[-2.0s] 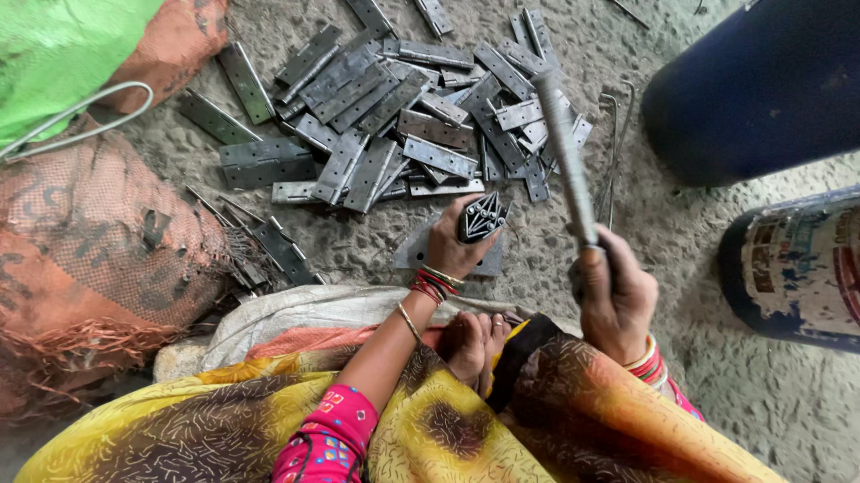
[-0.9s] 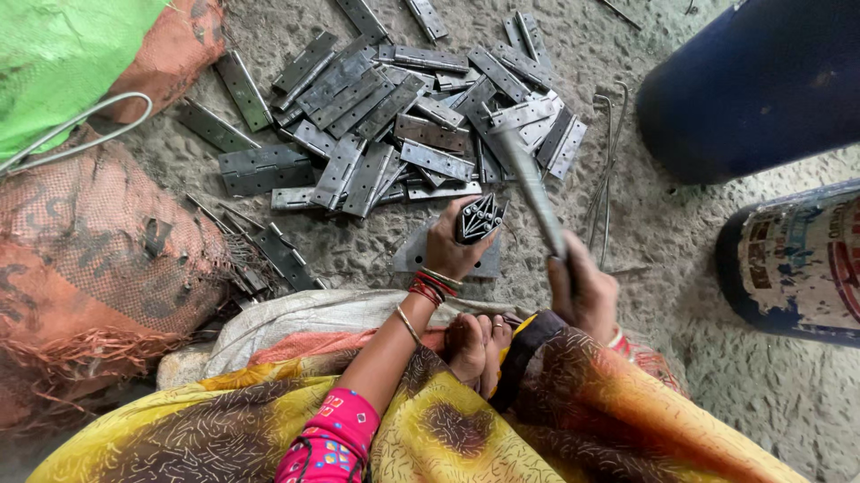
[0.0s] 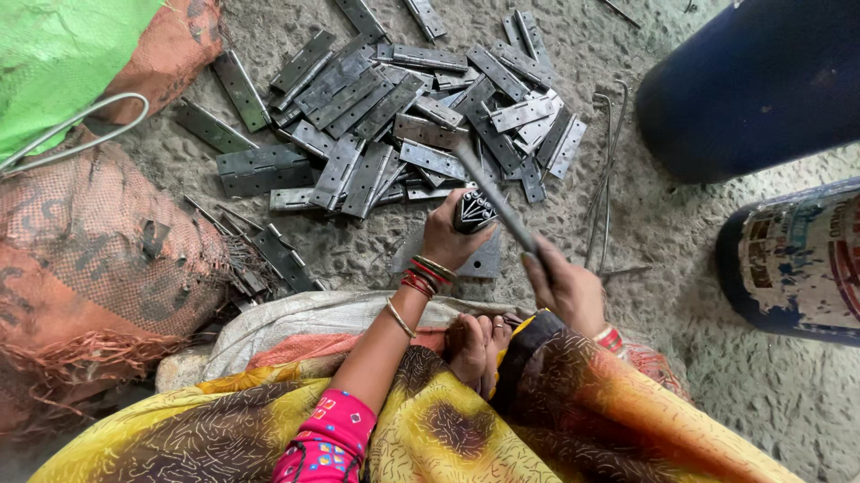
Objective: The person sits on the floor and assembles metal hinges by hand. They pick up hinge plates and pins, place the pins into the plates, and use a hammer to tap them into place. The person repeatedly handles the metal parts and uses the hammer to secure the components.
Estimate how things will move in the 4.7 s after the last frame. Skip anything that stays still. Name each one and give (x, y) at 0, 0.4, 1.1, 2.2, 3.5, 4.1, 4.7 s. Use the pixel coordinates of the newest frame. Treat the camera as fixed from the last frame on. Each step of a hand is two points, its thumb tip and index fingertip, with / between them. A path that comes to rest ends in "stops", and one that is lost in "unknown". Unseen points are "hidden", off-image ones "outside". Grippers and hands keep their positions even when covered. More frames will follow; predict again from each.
metal hammer rod: (497, 204) (548, 182) (481, 221) (522, 220) (516, 244) stops
left hand: (496, 225)/(475, 191) (495, 224)/(475, 193) (494, 228)/(475, 197) (494, 227)/(475, 199) (499, 216)/(505, 207) (441, 215)/(440, 201) (413, 232)/(413, 223)
right hand: (539, 256)/(545, 232) (564, 256)/(573, 227) (520, 274)/(521, 249) (543, 261)/(551, 249) unknown

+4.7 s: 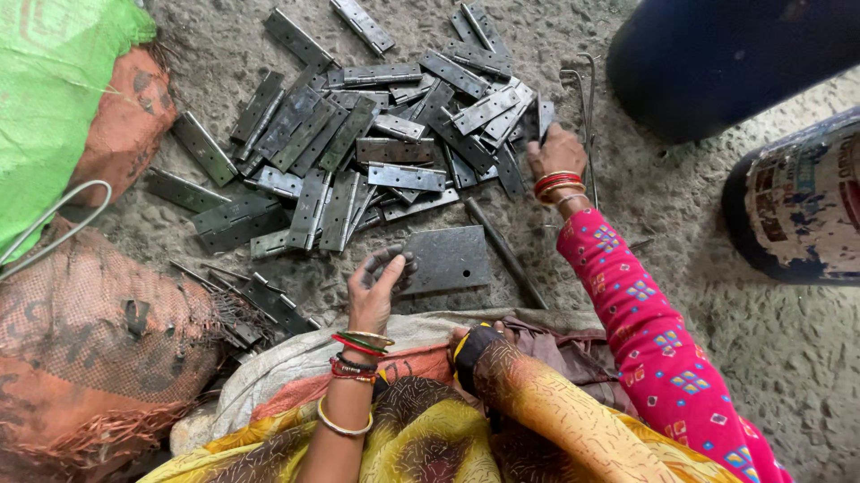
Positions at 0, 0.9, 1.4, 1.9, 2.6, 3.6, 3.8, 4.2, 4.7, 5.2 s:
steel hinge: (544, 121) (395, 268) (402, 268) (403, 272) (381, 275) hidden hidden hidden hidden hidden
steel hinge: (486, 109) (507, 104) (515, 156) (434, 267) (434, 264) hidden hidden hidden hidden hidden
steel hinge: hidden hidden hidden (513, 202) (513, 202) (530, 190) (484, 207) hidden hidden hidden
steel hinge: hidden hidden (421, 183) (421, 183) (421, 183) (421, 183) (421, 183) (421, 183) (421, 183) (437, 206)
left hand: (401, 261)/(401, 251) (404, 259)/(404, 252) (419, 263)/(419, 255) (425, 261)/(422, 263) (407, 263)/(396, 246) (411, 265)/(412, 251) (409, 258)/(414, 248) (407, 262)/(408, 255) (400, 265)/(406, 258) (400, 261)/(400, 254)
right hand: (530, 145)/(549, 141) (529, 141)/(505, 110) (521, 187)/(527, 180) (457, 298)/(462, 273) (470, 252)/(456, 262) (526, 189)/(541, 190) (498, 210)/(497, 204) (480, 179)/(497, 159) (509, 190)/(524, 183) (494, 210)/(519, 197)

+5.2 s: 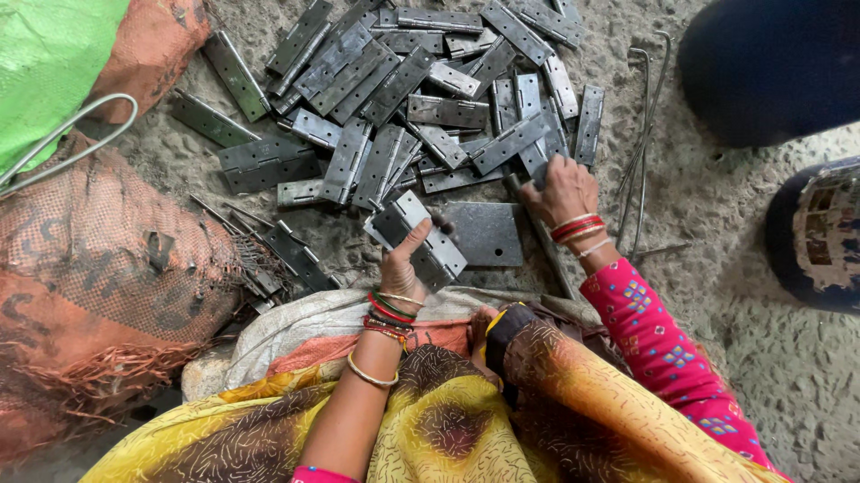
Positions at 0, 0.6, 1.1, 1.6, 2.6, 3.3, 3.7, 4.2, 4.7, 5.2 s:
bunch of metal hinges: (417, 241) (423, 241) (420, 241) (422, 242) (421, 243) (421, 244) (420, 243) (424, 249) (427, 248) (434, 237)
steel hinge: (536, 161) (531, 214) hidden hidden hidden hidden hidden hidden hidden hidden
steel hinge: (511, 144) (511, 144) (511, 144) (496, 158) (510, 150) hidden hidden hidden hidden hidden
steel hinge: (528, 97) (528, 97) (528, 97) (528, 97) (528, 97) (525, 96) (552, 87) (489, 221) (454, 232) hidden
left hand: (425, 225)/(425, 218) (429, 222)/(432, 218) (417, 220)/(427, 217) (431, 232)/(430, 223) (422, 225)/(426, 221) (430, 232)/(429, 223) (431, 232)/(425, 224) (429, 234)/(424, 228) (426, 230)/(428, 224) (439, 237)/(434, 224)
right hand: (524, 186)/(552, 176) (570, 199)/(564, 191) (495, 234)/(497, 215) (516, 163)/(510, 134) (516, 179)/(517, 178) (519, 125)/(549, 98) (556, 116)/(565, 97) (498, 241)/(505, 211) (480, 229)/(486, 209) (480, 264)/(491, 252)

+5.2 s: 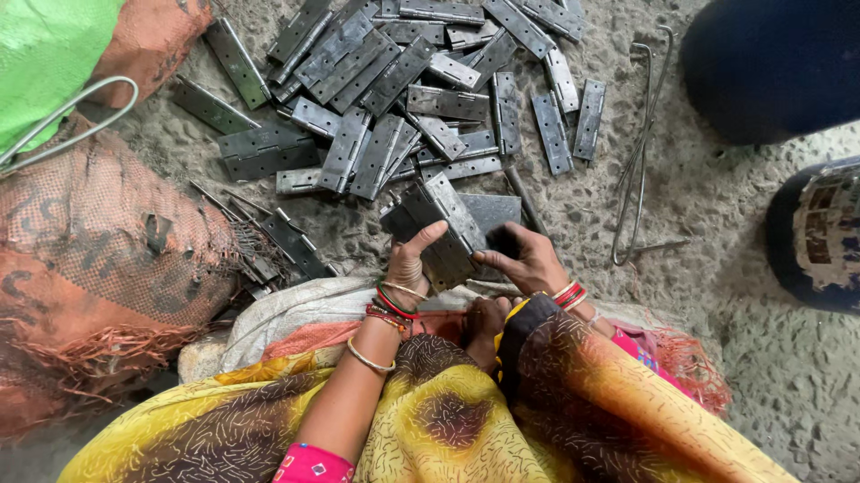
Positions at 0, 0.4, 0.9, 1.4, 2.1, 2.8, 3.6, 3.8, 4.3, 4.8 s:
metal hammer rod: (525, 201) (525, 201) (533, 234) (853, 137) outside (475, 219) (581, 142) (771, 208) (854, 242) (849, 259)
bunch of metal hinges: (434, 231) (440, 234) (503, 218) (496, 206) (488, 199) (494, 209) stops
left hand: (439, 231)/(434, 218) (449, 229)/(441, 218) (514, 220)/(497, 186) (514, 216)/(496, 181) stops
right hand: (480, 258)/(491, 246) (489, 255)/(494, 248) (538, 261)/(557, 251) (738, 242)/(699, 234) (742, 292)/(701, 265) (541, 252)/(542, 243) (622, 255)/(600, 259) (626, 279)/(614, 254) (653, 285)/(626, 267) (667, 292)/(639, 271)

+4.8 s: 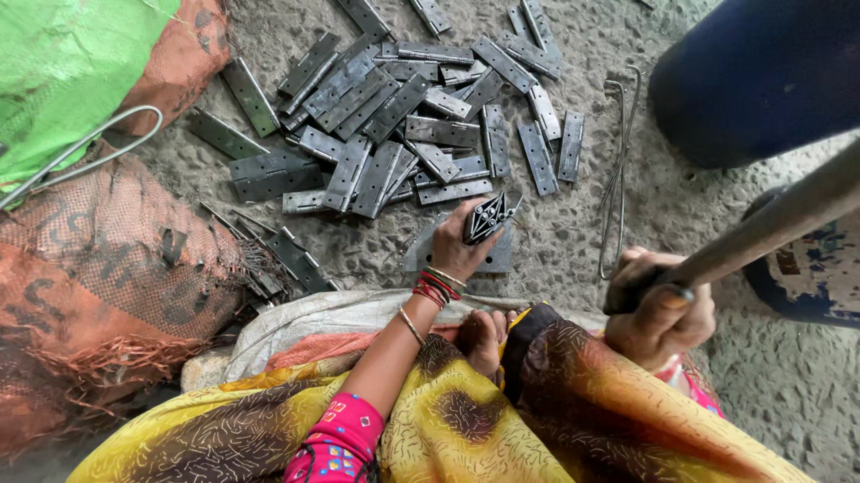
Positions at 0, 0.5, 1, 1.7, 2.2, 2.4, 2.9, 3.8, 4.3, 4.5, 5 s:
metal hammer rod: (766, 225) (769, 213) (775, 225) (482, 217) (492, 212) (519, 196) (557, 186) (542, 221) (534, 241) stops
left hand: (502, 226)/(485, 198) (502, 227)/(484, 200) (501, 226)/(484, 200) (498, 226)/(484, 198) (500, 226)/(484, 199) (500, 225)/(484, 198) (498, 230)/(483, 202) (488, 208)/(494, 208) (495, 198)/(502, 187) (493, 210)/(497, 201) (481, 209)/(483, 204)
right hand: (644, 286)/(620, 269) (662, 276)/(631, 270) (654, 277)/(629, 278) (524, 262)/(533, 271) (534, 258)/(540, 268) (542, 258)/(542, 273) (565, 247)/(565, 269) (515, 253)/(504, 238) unknown

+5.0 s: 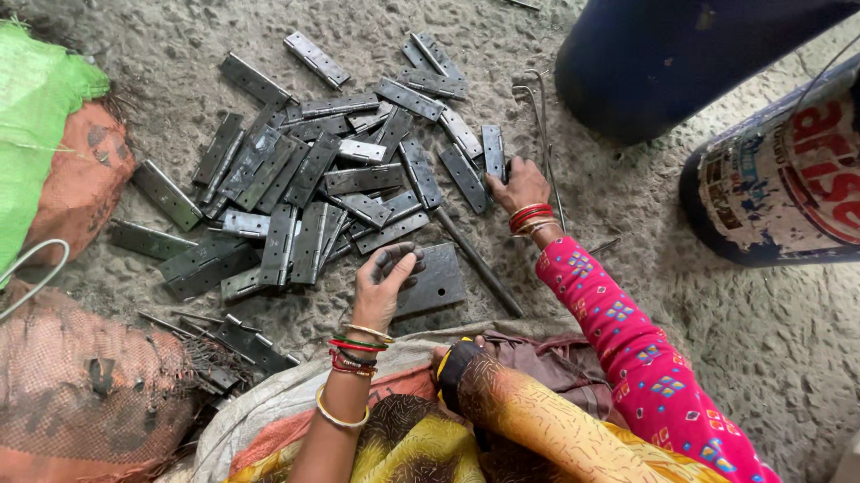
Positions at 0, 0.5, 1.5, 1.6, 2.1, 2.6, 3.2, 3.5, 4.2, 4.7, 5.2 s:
steel hinge: (493, 152) (501, 159) (379, 274) (380, 276) (377, 270) (380, 273) (362, 275) (348, 285) hidden hidden hidden
steel hinge: (464, 178) (464, 178) (458, 170) (458, 169) (407, 234) hidden hidden hidden hidden hidden hidden
steel hinge: (421, 173) (421, 173) (421, 173) (421, 173) (421, 173) (407, 163) (439, 194) (415, 278) (359, 264) (335, 281) (324, 279)
steel hinge: (363, 209) (363, 209) (363, 209) (363, 209) (363, 209) (363, 209) (363, 209) (363, 209) (363, 209) (362, 209) (419, 237)
left hand: (409, 256)/(412, 248) (411, 255)/(415, 248) (388, 260)/(395, 255) (387, 259)/(392, 257) (384, 254)/(386, 254) (391, 268)/(383, 257) (365, 257)/(372, 259) (349, 260)/(338, 254) (360, 258)/(360, 251) (335, 256)/(333, 247) (324, 259)/(318, 253)
right hand: (488, 179)/(513, 172) (502, 171)/(505, 172) (462, 199)/(480, 188) (466, 193)/(480, 188) (438, 227)/(441, 225) (410, 187)/(431, 167) (459, 231)/(455, 196) (444, 282)/(436, 250) (394, 219)/(396, 216) (369, 222)/(379, 206) (447, 268)/(441, 244)

